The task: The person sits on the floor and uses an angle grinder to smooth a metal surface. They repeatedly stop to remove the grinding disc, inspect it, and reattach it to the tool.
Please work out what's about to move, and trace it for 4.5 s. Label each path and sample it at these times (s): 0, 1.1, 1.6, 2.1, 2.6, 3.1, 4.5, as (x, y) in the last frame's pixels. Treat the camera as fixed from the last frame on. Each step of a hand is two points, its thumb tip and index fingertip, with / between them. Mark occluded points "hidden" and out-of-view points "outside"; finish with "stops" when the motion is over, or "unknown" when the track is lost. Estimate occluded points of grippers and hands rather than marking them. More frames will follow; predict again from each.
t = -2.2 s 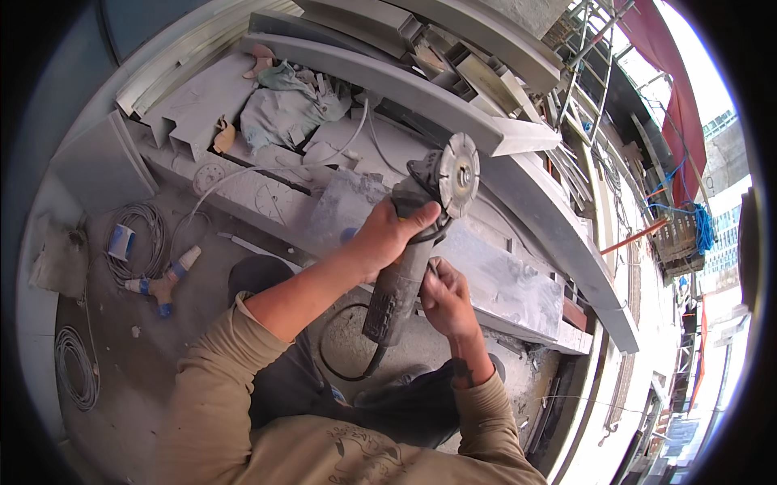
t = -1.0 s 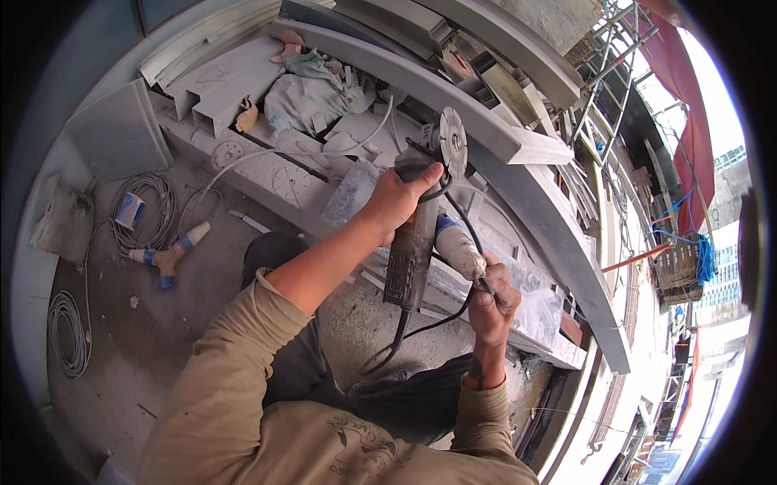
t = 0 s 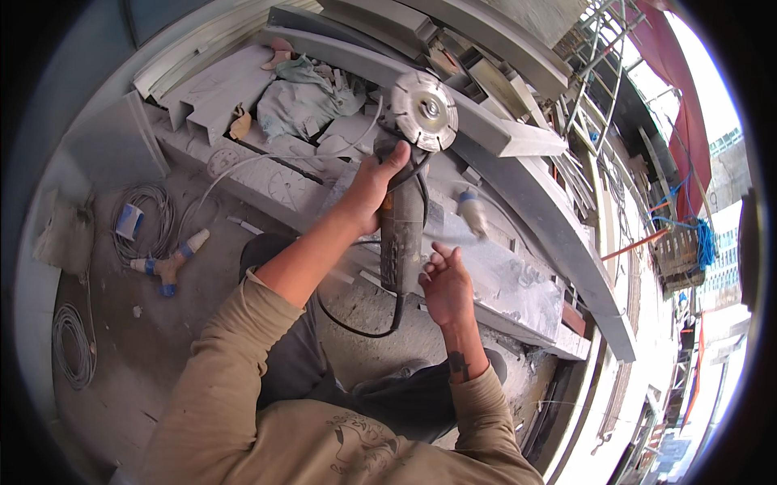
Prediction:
angle grinder: (404, 209) (469, 229) (468, 231) (472, 239) (454, 234) (430, 243) (438, 240)
segmented grinding disc: (425, 110) (458, 178) (464, 174) (494, 179) (455, 180) (460, 191) (456, 190)
black power cord with blue and white plug: (472, 212) hidden (313, 242) hidden hidden hidden (318, 266)
small metal lock nut: (431, 108) hidden hidden (494, 178) (453, 178) (460, 190) (455, 189)
left hand: (401, 141)/(419, 165) (457, 269)/(469, 260) (385, 115)/(381, 113) (457, 226)/(461, 191) (438, 221)/(422, 225) (428, 217)/(422, 208) (367, 222)/(363, 217)
right hand: (458, 250)/(437, 247) (459, 267)/(489, 248) (449, 269)/(483, 247) (450, 264)/(469, 248) (433, 261)/(470, 245) (413, 260)/(416, 252) (428, 255)/(427, 253)

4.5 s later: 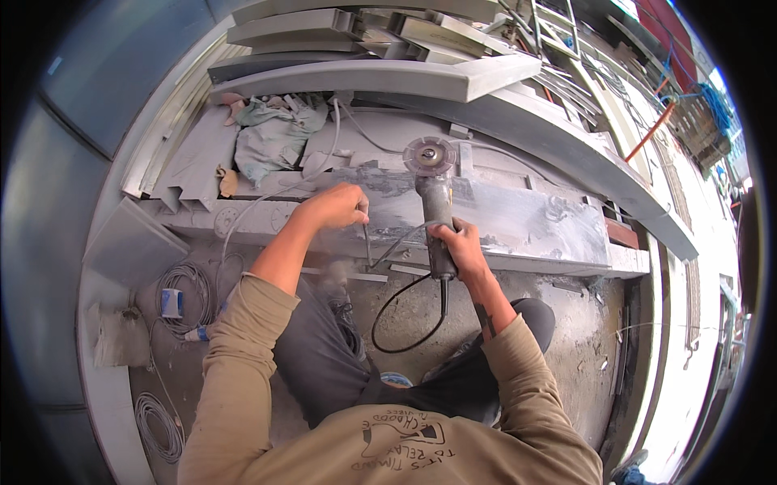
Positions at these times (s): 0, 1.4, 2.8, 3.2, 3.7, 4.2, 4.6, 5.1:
angle grinder: (437, 210) (453, 235) (453, 235) (453, 235) (453, 235) (463, 221) (452, 207) (409, 221)
segmented grinding disc: (430, 155) (465, 181) hidden hidden hidden (475, 180) (468, 163) (420, 160)
black power cord with blue and white plug: (336, 279) (319, 260) (311, 145) (360, 209) stops
small metal lock nut: (429, 154) (465, 180) hidden hidden hidden (476, 180) hidden hidden
left hand: (363, 221)/(359, 218) (270, 166)/(261, 172) (477, 334)/(470, 319) (477, 314)/(463, 303) (475, 318)/(466, 305) (434, 322)/(429, 311) (407, 247)/(403, 229) (357, 155)/(416, 167)
right hand: (431, 229)/(432, 227) (591, 234)/(587, 240) (387, 192)/(382, 180) (379, 254)/(386, 246) (413, 216)/(415, 198) (449, 234)/(475, 241) (443, 218)/(441, 220) (422, 273)/(407, 234)

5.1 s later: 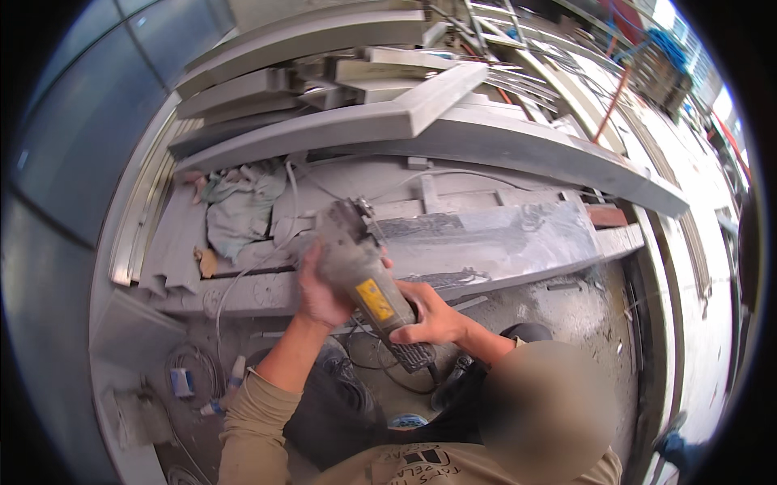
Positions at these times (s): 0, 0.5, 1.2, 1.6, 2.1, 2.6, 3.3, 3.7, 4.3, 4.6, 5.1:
angle grinder: (371, 287) (391, 319) (361, 351) (347, 372) (315, 386) (326, 391) (316, 390) (306, 382) (371, 327) (420, 266) (420, 273)
segmented grinding disc: (370, 222) (385, 245) (408, 281) (384, 328) (332, 356) (347, 356) (323, 357) (311, 348) (372, 270) (415, 218) (414, 233)
small metal lock nut: hidden hidden hidden hidden hidden hidden hidden hidden hidden (415, 217) (412, 234)
left hand: (303, 238)/(367, 232) (383, 274)/(390, 248) (383, 350)/(380, 313) (367, 387)/(367, 345) (327, 404)/(336, 364) (333, 410)/(339, 367) (322, 412)/(330, 370) (296, 400)/(327, 363) (328, 298)/(340, 282) (374, 254)/(366, 244) (399, 248)/(400, 239)
right hand: (393, 339)/(373, 300) (405, 336)/(390, 315) (395, 271)/(356, 254) (389, 366)/(357, 283) (347, 421)/(314, 356) (309, 374)/(315, 323) (303, 382)/(294, 332) (333, 408)/(299, 321) (362, 372)/(363, 334) (406, 287)/(427, 276) (406, 298)/(431, 283)

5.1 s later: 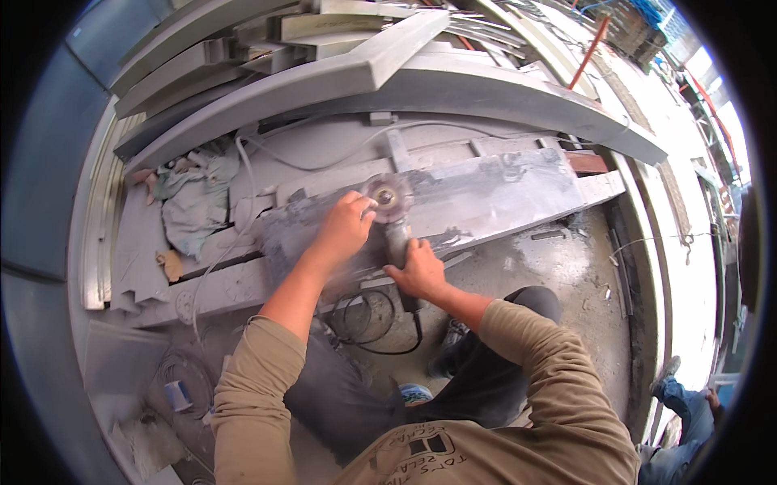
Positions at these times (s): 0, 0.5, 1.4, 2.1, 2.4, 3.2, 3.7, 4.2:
angle grinder: (398, 239) (383, 234) (386, 235) (393, 241) (413, 246) (420, 252) (398, 243) (395, 244)
left hand: (373, 216)/(373, 206) (365, 201)/(374, 188) (372, 202)/(372, 186) (380, 200)/(388, 180) (414, 186)/(410, 186) (409, 183)/(409, 184) (379, 199)/(381, 187) (383, 203)/(382, 186)
right hand: (387, 268)/(412, 248) (374, 272)/(396, 252) (376, 274)/(397, 249) (387, 270)/(409, 250) (402, 255)/(417, 238) (405, 256)/(422, 238) (386, 268)/(413, 247) (384, 270)/(410, 246)

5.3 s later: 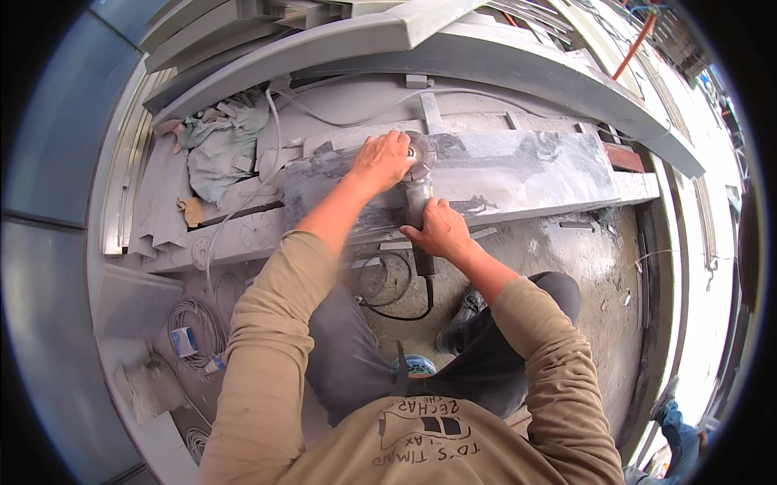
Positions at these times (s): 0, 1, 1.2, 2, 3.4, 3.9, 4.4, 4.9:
segmented grinding disc: (420, 154) (417, 153) (417, 153) (405, 154) (408, 154) (385, 111) (228, 212) (247, 293)
small metal lock nut: (410, 153) (409, 152) (410, 150) (389, 134) (376, 210) stops
left hand: (411, 160)/(402, 144) (409, 163)/(402, 145) (410, 151)/(394, 136) (379, 133)/(390, 136) (382, 163)/(373, 159) (360, 118)/(362, 122) (212, 214)/(213, 216) (242, 308)/(246, 307)
right hand: (403, 232)/(433, 213) (402, 231)/(431, 212) (402, 231)/(431, 212) (399, 231)/(427, 210) (404, 231)/(433, 213) (408, 230)/(437, 210) (413, 225)/(441, 207) (420, 220)/(446, 204)

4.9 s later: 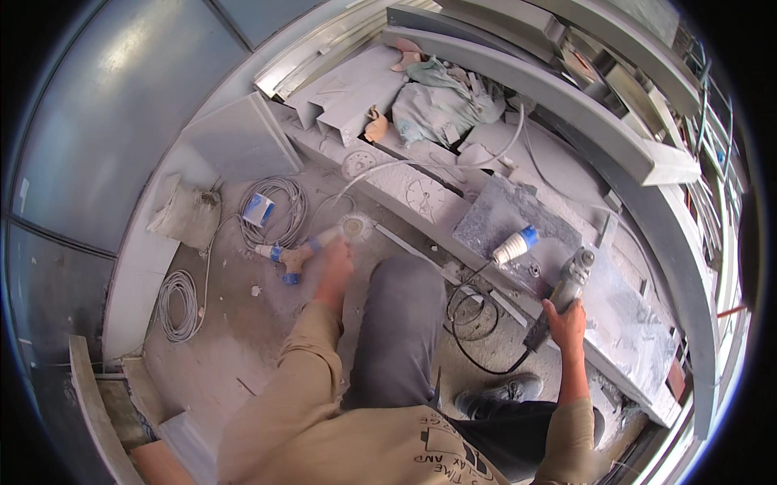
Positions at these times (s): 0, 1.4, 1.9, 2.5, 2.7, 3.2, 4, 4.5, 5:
segmented grinding disc: (353, 227) (384, 152) (397, 167) (389, 178) (387, 151) (395, 173) (483, 198) (483, 227) (483, 227)
left hand: (338, 233)/(341, 235) (375, 151)/(372, 149) (388, 171)/(384, 167) (382, 181)/(374, 175) (376, 156)/(369, 148) (387, 180)/(381, 172) (471, 188)/(473, 179) (438, 179)/(433, 166) (425, 183)/(431, 177)

